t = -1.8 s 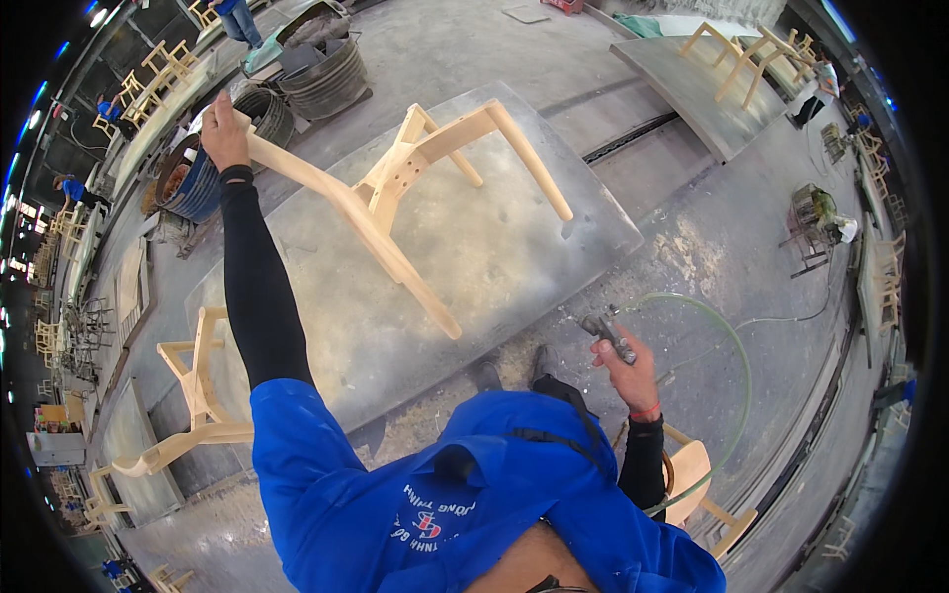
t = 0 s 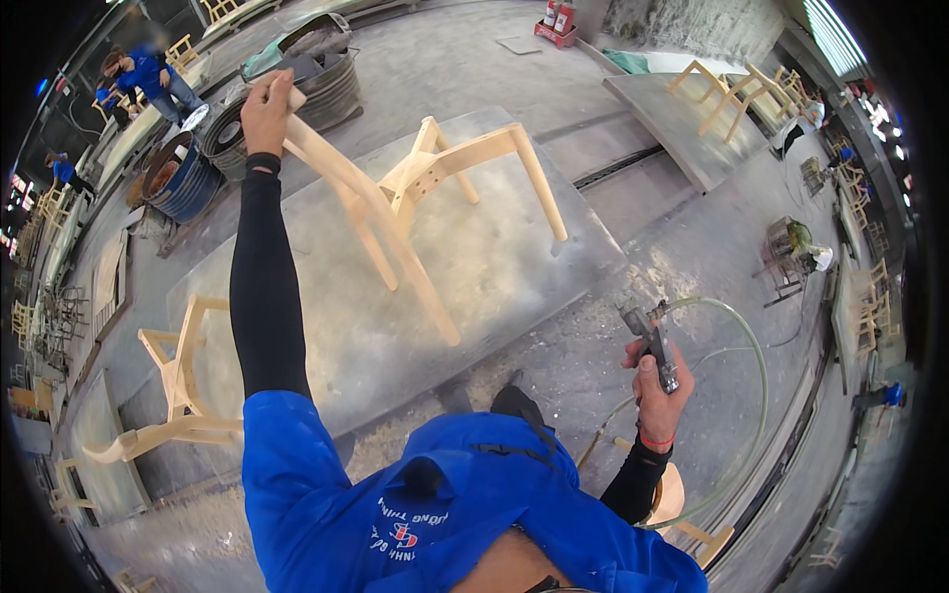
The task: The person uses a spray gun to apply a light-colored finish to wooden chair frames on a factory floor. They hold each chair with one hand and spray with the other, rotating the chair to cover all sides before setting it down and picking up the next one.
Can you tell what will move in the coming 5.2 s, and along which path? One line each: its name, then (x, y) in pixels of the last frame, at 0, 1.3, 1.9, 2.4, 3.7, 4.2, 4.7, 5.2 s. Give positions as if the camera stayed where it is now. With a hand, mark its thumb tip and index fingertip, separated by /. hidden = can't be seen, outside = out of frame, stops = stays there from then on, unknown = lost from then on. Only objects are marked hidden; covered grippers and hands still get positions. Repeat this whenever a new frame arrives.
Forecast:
wooden chair frame: (412, 178) (430, 171) (437, 165) (480, 150) (466, 159) (409, 184) (373, 220) (367, 224)
metal spray gun with hose: (652, 341) (543, 387) (533, 366) (518, 356) (569, 372) (532, 360) (527, 303) (504, 289)
left hand: (288, 73)/(288, 74) (395, 11)/(378, 23) (384, 12)/(367, 27) (401, 4)/(378, 26) (356, 87)/(348, 81) (261, 179)/(263, 152) (221, 169)/(217, 162) (225, 168)/(221, 159)
right hand: (641, 354)/(649, 323) (532, 393)/(545, 371) (521, 396)/(533, 348) (508, 397)/(522, 338) (556, 378)/(569, 361) (522, 371)/(529, 346) (523, 328)/(528, 286) (496, 302)/(506, 267)

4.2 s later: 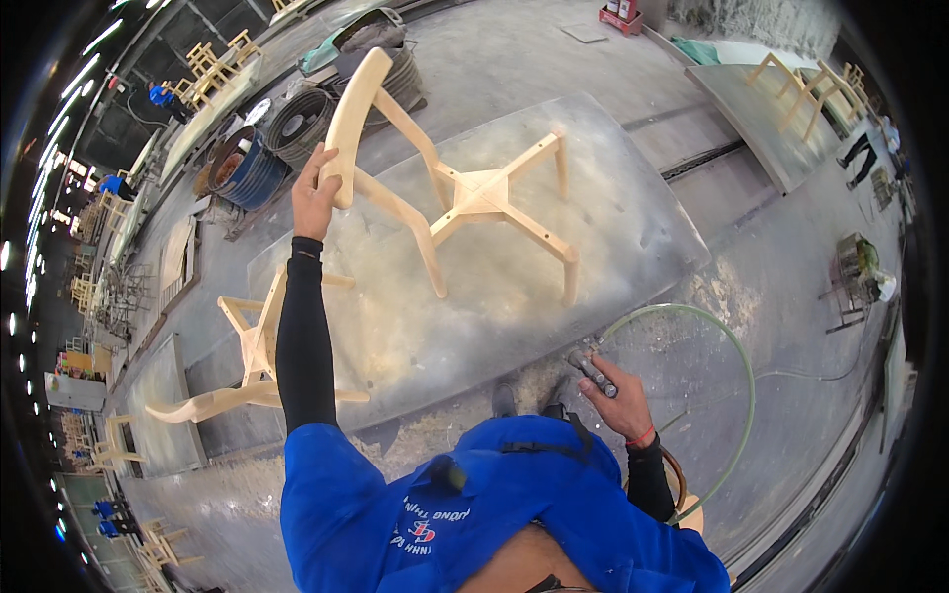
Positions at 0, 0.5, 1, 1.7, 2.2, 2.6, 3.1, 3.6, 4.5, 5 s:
wooden chair frame: (477, 193) (443, 225) (437, 230) (425, 234) (413, 233) (422, 222) (453, 217) (453, 217) (436, 211) (434, 204)
metal spray gun with hose: (593, 372) (590, 319) (569, 303) (596, 387) (533, 370) (506, 386) (541, 479) (559, 463) (608, 474) (529, 470)
left hand: (332, 180)/(334, 154) (292, 168)/(288, 161) (296, 168)/(292, 158) (307, 184)/(299, 155) (311, 181)/(305, 152) (322, 144)/(321, 134) (431, 416)/(434, 406) (470, 333)/(457, 313) (414, 290)/(417, 291) (361, 263)/(384, 261)
right hand: (582, 383)/(592, 358) (583, 344)/(593, 301) (560, 316)/(573, 279) (586, 398)/(595, 373) (523, 395)/(539, 354) (493, 403)/(513, 367) (521, 496)/(551, 459) (545, 466)/(565, 451) (591, 489)/(617, 454) (513, 489)/(539, 447)

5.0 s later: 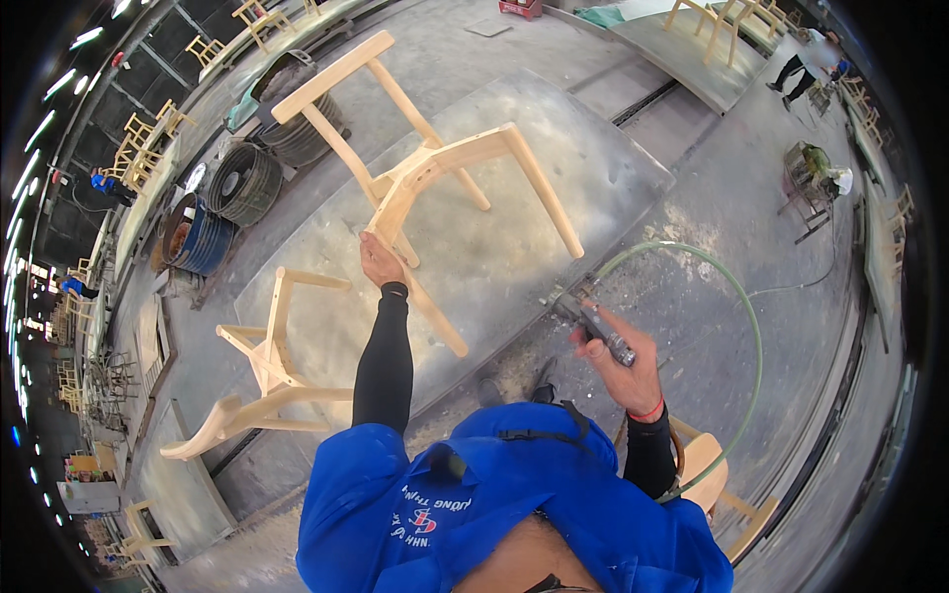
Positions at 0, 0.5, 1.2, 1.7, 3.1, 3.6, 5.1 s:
wooden chair frame: (418, 166) (413, 168) (402, 169) (408, 158) (443, 152) (437, 148) (456, 126)
metal spray gun with hose: (592, 323) (601, 358) (598, 393) (609, 399) (671, 209) (665, 224) (650, 273)
left hand: (362, 234)/(381, 234) (361, 230)/(363, 229) (356, 201)/(356, 208) (348, 194)/(343, 198) (350, 209)/(345, 232) (349, 199)/(354, 220) (394, 163)/(386, 170)
right hand: (587, 341)/(590, 304) (606, 384)/(603, 337) (593, 414)/(593, 373) (608, 413)/(605, 386) (686, 203)/(656, 211) (684, 233)/(652, 218) (644, 277)/(650, 264)

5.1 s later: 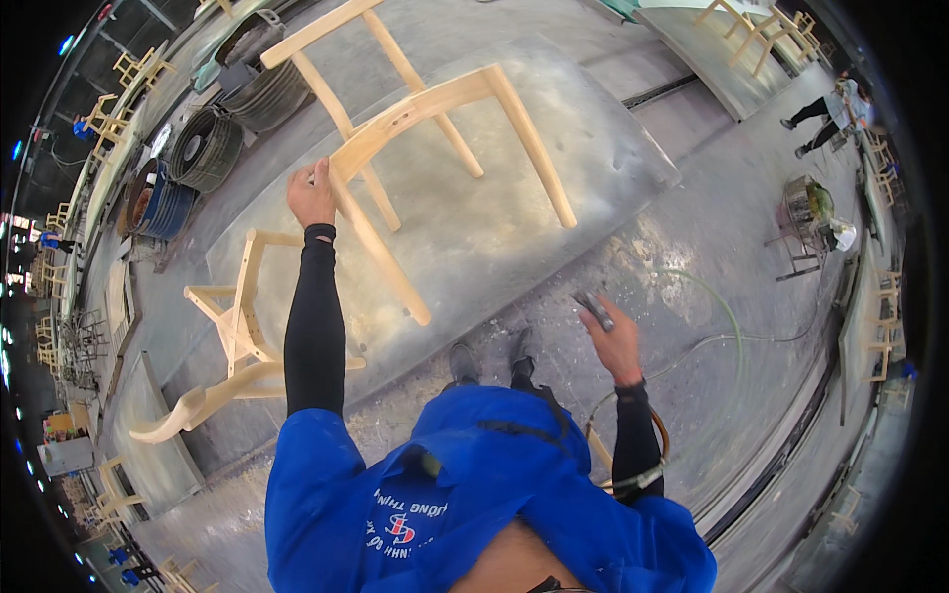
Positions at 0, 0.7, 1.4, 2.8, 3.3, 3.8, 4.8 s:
wooden chair frame: (397, 119) (393, 122) (399, 120) (475, 172) (502, 160) (505, 160) (440, 102)
metal spray gun with hose: (593, 308) (531, 231) (544, 284) (668, 395) (658, 343) (632, 324) (775, 237)
left hand: (324, 161)/(318, 167) (334, 165)/(325, 171) (332, 159)/(327, 167) (471, 301)/(454, 267) (467, 273)/(459, 244) (471, 273)/(464, 248) (456, 198)/(439, 199)
right hand: (584, 313)/(595, 297) (521, 237)/(529, 220) (535, 296)/(539, 274) (662, 397)/(657, 396) (635, 360)/(668, 321) (598, 334)/(640, 297) (783, 260)/(767, 224)

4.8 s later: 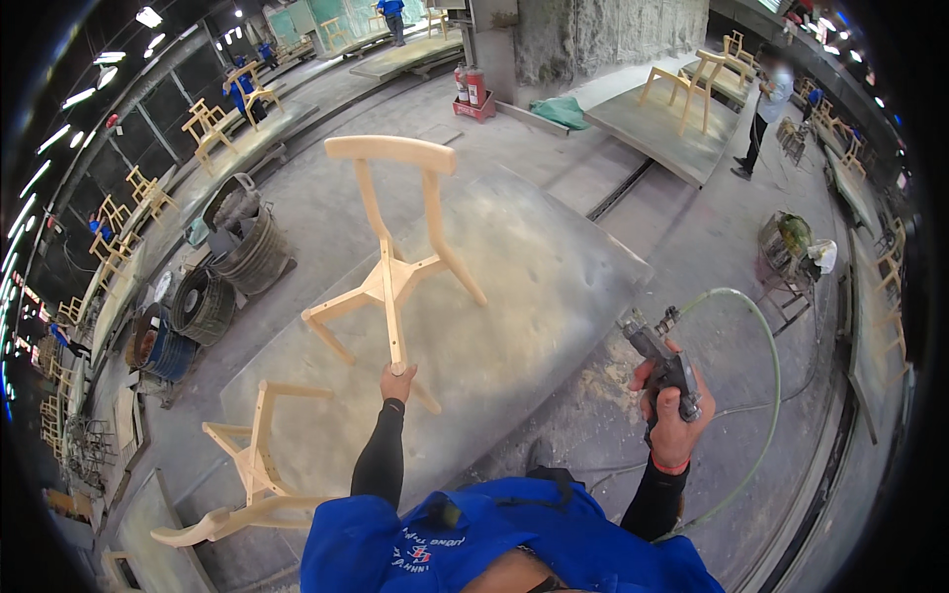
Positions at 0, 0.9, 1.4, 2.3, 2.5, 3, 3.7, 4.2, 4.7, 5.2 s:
wooden chair frame: (389, 279) (398, 274) (404, 281) (375, 269) (366, 273) (355, 273) (371, 267) (372, 263) (386, 256) (391, 255)
metal spray gun with hose: (661, 363) (632, 391) (625, 361) (560, 444) (536, 464) (478, 494) (503, 430) (446, 374) (416, 353) (438, 344)
left hand: (415, 365)/(402, 366) (418, 370)/(413, 369) (373, 366)/(370, 362) (335, 304)/(328, 308) (328, 288)/(323, 303) (318, 274)/(323, 299) (343, 299)/(337, 303) (319, 332)/(313, 302) (321, 336)/(318, 309) (326, 334)/(323, 304)
right hand: (663, 390)/(659, 347) (621, 402)/(630, 375) (622, 373)/(624, 350) (566, 475)/(558, 428) (532, 492)/(518, 444) (479, 509)/(466, 474) (494, 443)/(498, 417) (440, 381)/(440, 373) (407, 356)/(412, 361) (432, 351)/(432, 346)

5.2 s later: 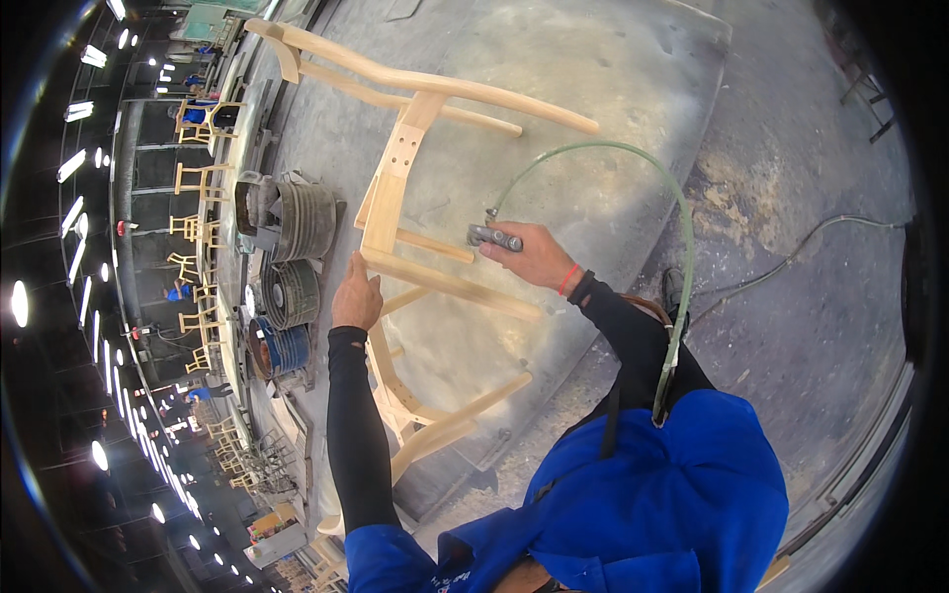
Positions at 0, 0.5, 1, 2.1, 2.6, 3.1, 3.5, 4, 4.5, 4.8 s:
wooden chair frame: (397, 156) (395, 165) (415, 164) (423, 158) (484, 138) (466, 106) (476, 69) (503, 98) (507, 89) (507, 53)
metal spray gun with hose: (494, 237) (575, 269) (502, 282) (519, 279) (706, 300) (751, 260) (732, 223) (742, 217) (743, 219) (760, 219)
left hand: (374, 280)/(355, 251) (385, 260)/(367, 243) (461, 237)/(451, 231) (487, 220)/(472, 210) (557, 241)/(526, 219) (424, 188)/(407, 190) (474, 29)/(451, 19) (381, 212)/(375, 176) (373, 199)/(366, 177) (338, 83)/(331, 83)
right hand: (488, 251)/(489, 241) (570, 289)/(573, 254) (504, 311)/(491, 263) (514, 305)/(515, 253) (687, 319)/(706, 280) (737, 274)/(752, 240) (719, 235)/(725, 200) (731, 228)/(734, 197) (743, 237)/(729, 202) (753, 242)/(745, 201)

